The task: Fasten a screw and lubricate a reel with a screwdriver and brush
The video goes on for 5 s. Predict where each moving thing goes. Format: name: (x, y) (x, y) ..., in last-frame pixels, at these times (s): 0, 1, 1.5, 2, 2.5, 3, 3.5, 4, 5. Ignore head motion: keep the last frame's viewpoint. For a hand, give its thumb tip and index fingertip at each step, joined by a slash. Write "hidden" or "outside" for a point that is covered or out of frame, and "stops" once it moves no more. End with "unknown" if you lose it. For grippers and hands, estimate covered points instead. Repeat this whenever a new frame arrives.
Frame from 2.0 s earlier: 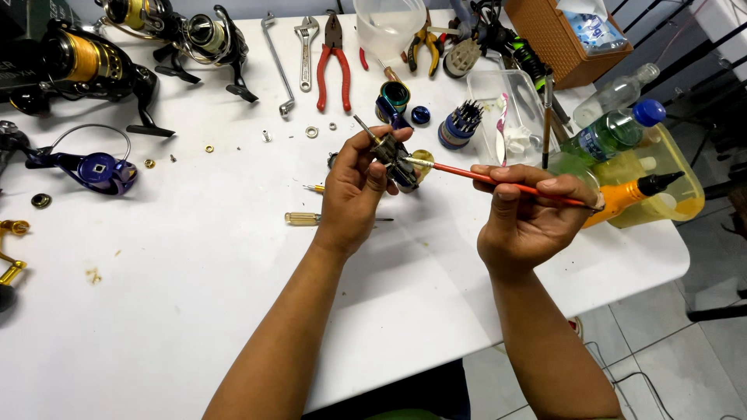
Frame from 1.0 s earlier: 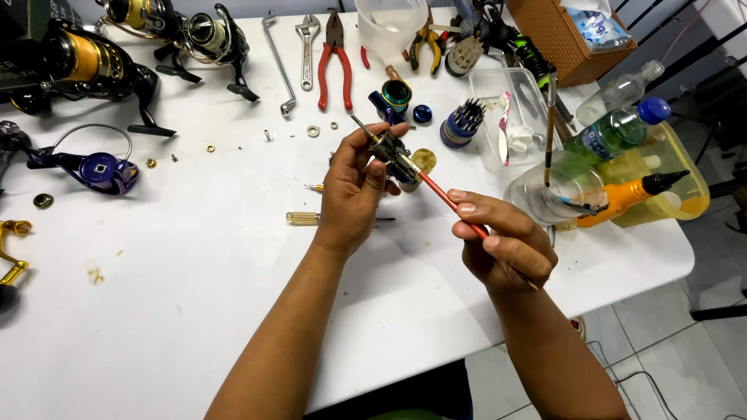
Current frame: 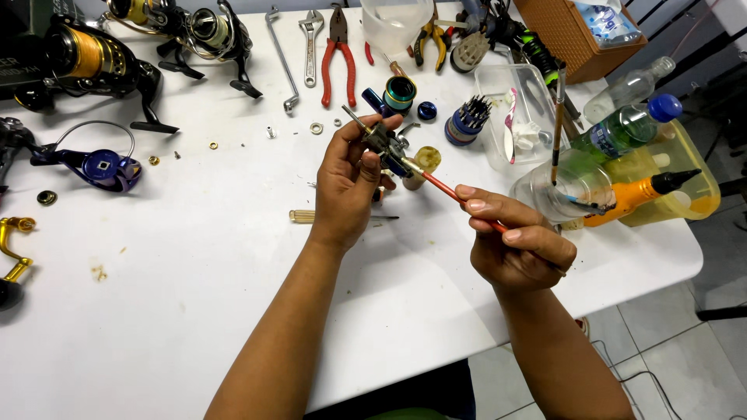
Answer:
open fishing reel body with blue foot: (388, 146) (398, 153) (399, 155) (399, 156) (387, 146) (374, 142) (387, 148) stops
red-handled paintbrush: (481, 217) (473, 213) (474, 212) (477, 218) (477, 217) (534, 180) (505, 165) (481, 175) (513, 187)
left hand: (372, 151)/(376, 119) (386, 161)/(388, 126) (387, 161)/(390, 129) (385, 161)/(389, 129) (369, 149)/(374, 117) (356, 147)/(360, 116) (373, 151)/(375, 124) stops
right hand: (475, 223)/(503, 238) (463, 219)/(495, 233) (462, 217)/(495, 233) (465, 225)/(493, 240) (467, 221)/(491, 240) (537, 182)/(580, 178) (470, 160)/(513, 137) (454, 167)/(481, 156) (511, 186)/(553, 189)

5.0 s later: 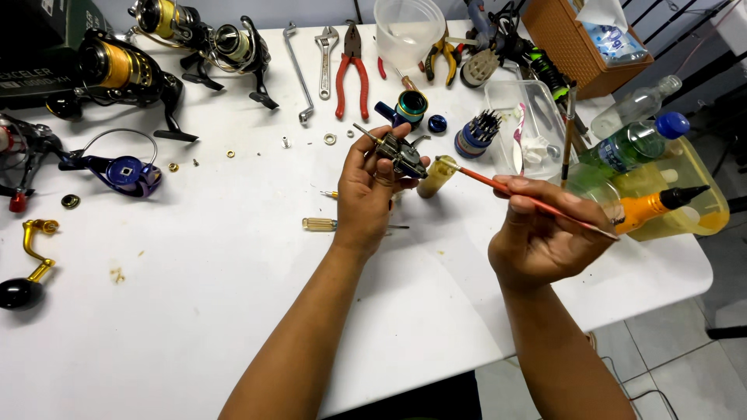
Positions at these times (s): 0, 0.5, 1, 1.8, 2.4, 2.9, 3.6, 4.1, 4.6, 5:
open fishing reel body with blue foot: (400, 155) (420, 167) (425, 170) (438, 187) (435, 204) (438, 204) (424, 180) stops
red-handled paintbrush: (528, 199) (538, 202) (534, 199) (548, 181) (554, 176) (557, 196) (524, 252) (530, 253) (529, 251) (543, 235)
left hand: (386, 158)/(389, 132) (407, 172)/(412, 143) (413, 176)/(420, 145) (419, 187)/(436, 158) (413, 187)/(448, 170) (421, 195)/(444, 170) (407, 181)/(421, 153) (407, 181)/(423, 154) (409, 180)/(422, 153) (414, 183)/(422, 155)
right hand: (526, 198)/(567, 202) (541, 202)/(585, 206) (535, 195)/(579, 204) (555, 169)/(593, 184) (564, 163)/(593, 162) (564, 189)/(603, 187) (511, 257)/(565, 268) (524, 260)/(571, 270) (517, 260)/(569, 266) (534, 226)/(590, 242)

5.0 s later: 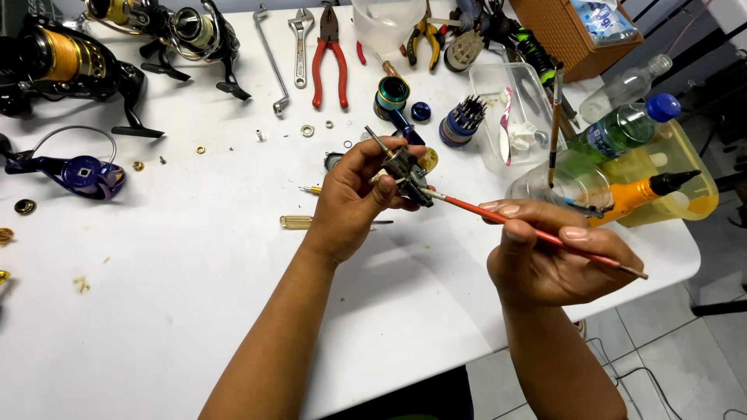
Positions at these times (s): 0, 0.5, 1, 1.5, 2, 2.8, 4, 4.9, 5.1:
open fishing reel body with blue foot: (407, 176) (414, 178) (413, 177) (404, 175) (406, 175) (409, 177) (388, 153) (401, 169) (397, 165)
red-handled paintbrush: (528, 231) (520, 244) (508, 245) (543, 204) (545, 207) (538, 249) (494, 132) (531, 201) (506, 216)
left hand: (392, 178)/(401, 146) (400, 187)/(408, 153) (402, 187)/(410, 153) (384, 184)/(396, 147) (384, 183)/(403, 147) (385, 187)/(400, 150) (367, 156)/(367, 129) (373, 169)/(393, 136) (372, 162)/(387, 128)
right hand: (518, 222)/(577, 238) (509, 227)/(564, 260) (494, 232)/(549, 264) (549, 189)/(588, 203) (547, 190)/(592, 202) (529, 237)/(583, 265) (485, 115)/(509, 120) (530, 195)/(574, 204) (497, 229)/(544, 223)

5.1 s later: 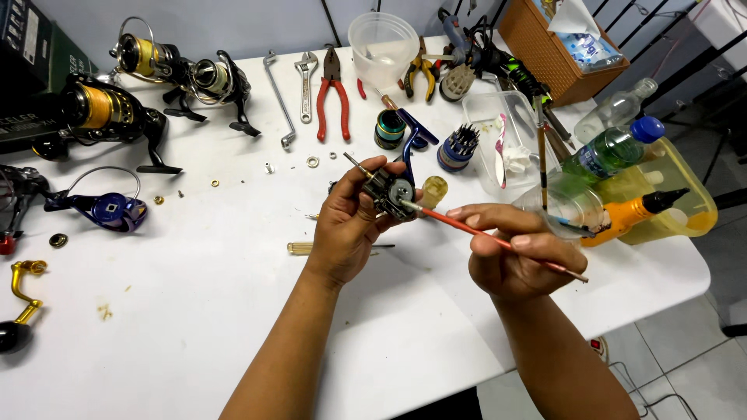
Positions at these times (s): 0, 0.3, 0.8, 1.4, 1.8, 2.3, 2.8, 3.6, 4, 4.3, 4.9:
open fishing reel body with blue foot: (393, 194) (391, 193) (393, 196) (396, 201) (398, 203) (390, 194) (388, 186) (396, 190) (399, 198) (405, 203) (407, 208)
red-handled paintbrush: (493, 239) (483, 249) (488, 251) (493, 238) (492, 244) (492, 234) (496, 177) (523, 178) (519, 210) (513, 212) (511, 217)
left hand: (370, 192)/(383, 159) (368, 190)/(382, 158) (373, 191)/(389, 160) (373, 193)/(391, 163) (375, 195)/(392, 165) (368, 189)/(383, 157) (383, 190)/(379, 158) (385, 191)/(387, 156) (380, 199)/(387, 154) (391, 206)/(400, 161) (389, 216)/(408, 167)
right hand: (484, 251)/(528, 245) (470, 267)/(509, 264) (472, 269)/(510, 265) (488, 254)/(525, 249) (482, 256)/(523, 253) (484, 232)/(524, 237) (480, 163)/(510, 163) (527, 168)/(556, 170) (524, 203)/(557, 208) (514, 222)/(547, 207) (506, 229)/(537, 209)

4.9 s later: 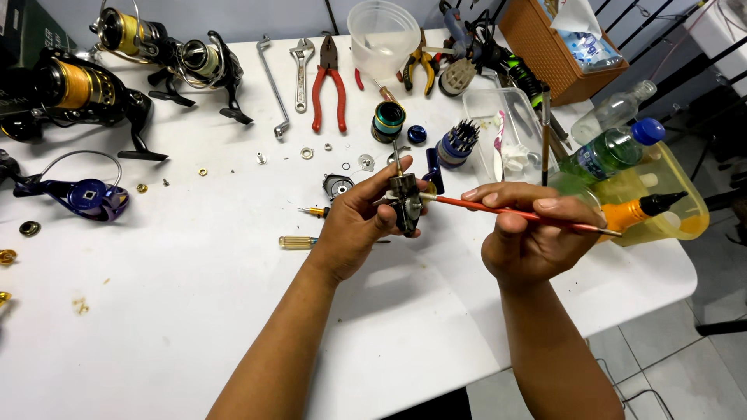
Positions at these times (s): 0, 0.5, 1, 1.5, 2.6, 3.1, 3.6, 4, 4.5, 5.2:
open fishing reel body with blue foot: (406, 202) (398, 201) (397, 200) (396, 195) (329, 161) (355, 169) (383, 179) (388, 180) (386, 184) (391, 187)
red-handled paintbrush: (517, 213) (517, 218) (505, 224) (473, 261) (433, 169) (510, 182) (488, 174) (501, 166) (525, 186) (493, 220)
left hand: (388, 210)/(407, 159) (374, 204)/(403, 155) (377, 204)/(402, 153) (385, 213)/(392, 153) (308, 171)/(312, 119) (344, 186)/(343, 133) (380, 192)/(373, 146) (386, 191)/(379, 145) (363, 179)/(377, 139) (374, 195)/(387, 148)
right hand: (512, 226)/(544, 206) (520, 221)/(546, 215) (508, 233)/(534, 228) (452, 268)/(480, 277) (410, 200)/(427, 168) (516, 176)/(479, 137) (475, 165)/(473, 163) (515, 151)/(499, 155) (536, 184)/(540, 171) (475, 226)/(500, 218)

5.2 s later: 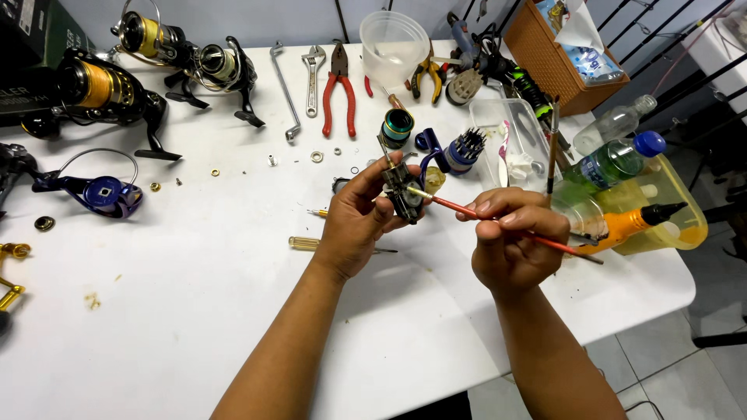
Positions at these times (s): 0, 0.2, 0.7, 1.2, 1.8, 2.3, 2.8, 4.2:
open fishing reel body with blue foot: (403, 191) (400, 191) (397, 187) (382, 180) (382, 179) (377, 178) (374, 176) (336, 157)
red-handled paintbrush: (503, 224) (488, 237) (482, 252) (489, 245) (493, 244) (487, 246) (475, 244) (391, 180)
left hand: (388, 198)/(399, 153) (386, 199)/(394, 154) (382, 197)/(391, 151) (356, 185)/(375, 147) (356, 186)/(374, 151) (353, 186)/(366, 151) (351, 184)/(363, 149) (316, 163)/(316, 131)
right hand: (486, 230)/(510, 222) (461, 241)/(486, 239) (453, 253)/(478, 258) (463, 251)/(487, 251) (469, 245)/(494, 250) (459, 243)/(486, 251) (450, 244)/(474, 253) (398, 211)/(386, 210)

